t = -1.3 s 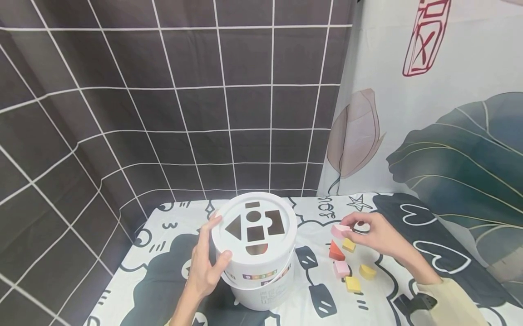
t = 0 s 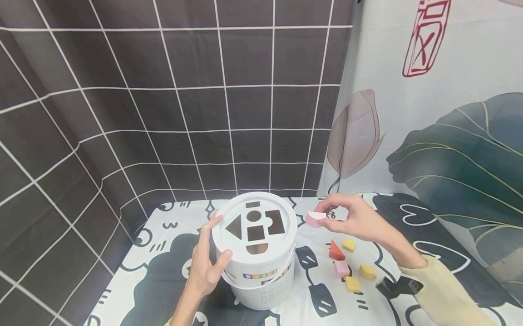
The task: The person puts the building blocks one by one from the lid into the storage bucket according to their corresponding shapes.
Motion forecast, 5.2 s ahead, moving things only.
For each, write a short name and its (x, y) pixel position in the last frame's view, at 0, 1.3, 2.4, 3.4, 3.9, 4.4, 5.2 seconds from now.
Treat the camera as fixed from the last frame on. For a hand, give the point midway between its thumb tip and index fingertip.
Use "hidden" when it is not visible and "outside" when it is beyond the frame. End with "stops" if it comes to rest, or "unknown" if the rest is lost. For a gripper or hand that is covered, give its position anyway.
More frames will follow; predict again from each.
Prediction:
pink semicircle block: (315, 219) (275, 231) (257, 243) hidden hidden hidden hidden
right hand: (323, 221) (282, 230) (263, 243) (299, 224) (335, 226) (353, 237) (371, 259)

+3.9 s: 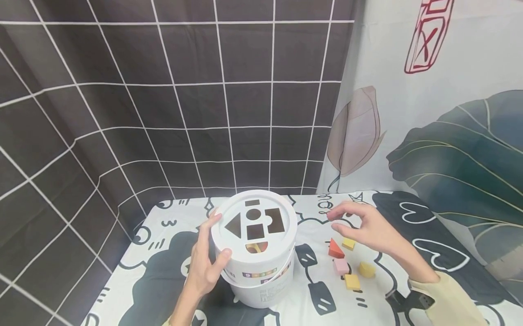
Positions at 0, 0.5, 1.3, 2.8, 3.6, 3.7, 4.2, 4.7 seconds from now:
right hand: (335, 225) (353, 236) (371, 258) (378, 272) (375, 274) stops

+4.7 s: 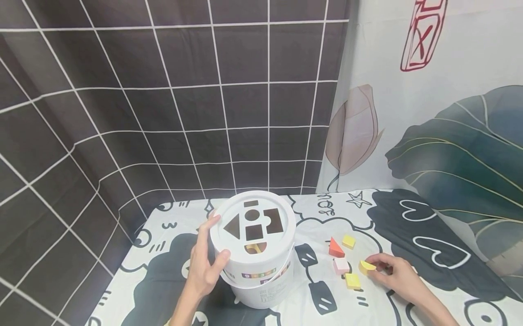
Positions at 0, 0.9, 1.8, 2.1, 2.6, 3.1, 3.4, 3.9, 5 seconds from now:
yellow semicircle block: (367, 267) (366, 257) (362, 246) (359, 242) (355, 237) (347, 227) (341, 224) (327, 219) (304, 211)
right hand: (372, 271) (370, 261) (366, 249) (364, 244) (360, 239) (352, 231) (345, 228) (333, 222) (308, 214)

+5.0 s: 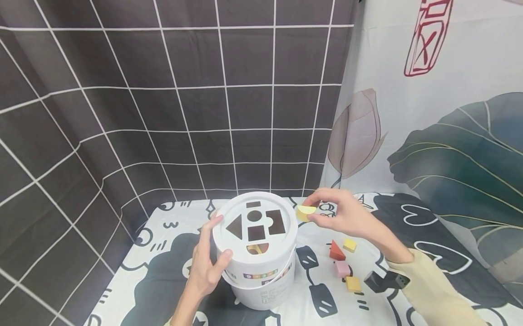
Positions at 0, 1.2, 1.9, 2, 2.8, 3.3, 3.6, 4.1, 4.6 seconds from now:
yellow semicircle block: (306, 213) (264, 232) (257, 242) (257, 242) hidden hidden hidden hidden hidden
right hand: (311, 215) (268, 234) (262, 243) (262, 243) (309, 215) (339, 220) (350, 226) (358, 229) (360, 234)

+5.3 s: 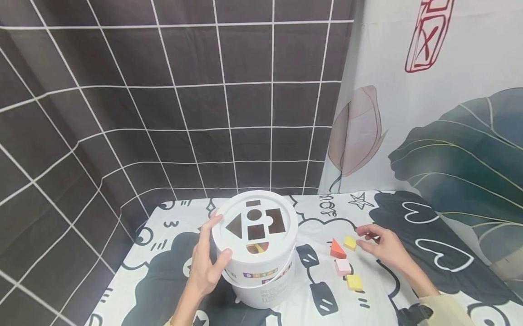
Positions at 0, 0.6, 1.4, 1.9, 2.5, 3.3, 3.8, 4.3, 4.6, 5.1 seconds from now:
yellow square block: (351, 243) (351, 243) (350, 242) (350, 242) (351, 242) (351, 233) (345, 226) (337, 221) (333, 219) (327, 214)
right hand: (362, 239) (361, 244) (359, 246) (358, 246) (359, 246) (359, 237) (353, 230) (347, 224) (342, 222) (336, 217)

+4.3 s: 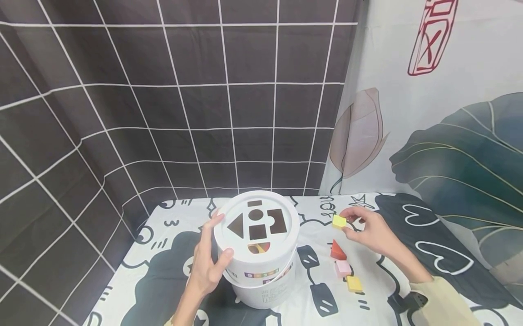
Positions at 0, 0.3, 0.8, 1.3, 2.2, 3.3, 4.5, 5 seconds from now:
yellow square block: (339, 222) (335, 220) (329, 214) (320, 213) (295, 215) (267, 223) hidden hidden
right hand: (348, 225) (343, 223) (337, 218) (327, 215) (304, 217) (275, 225) (267, 227) (309, 211)

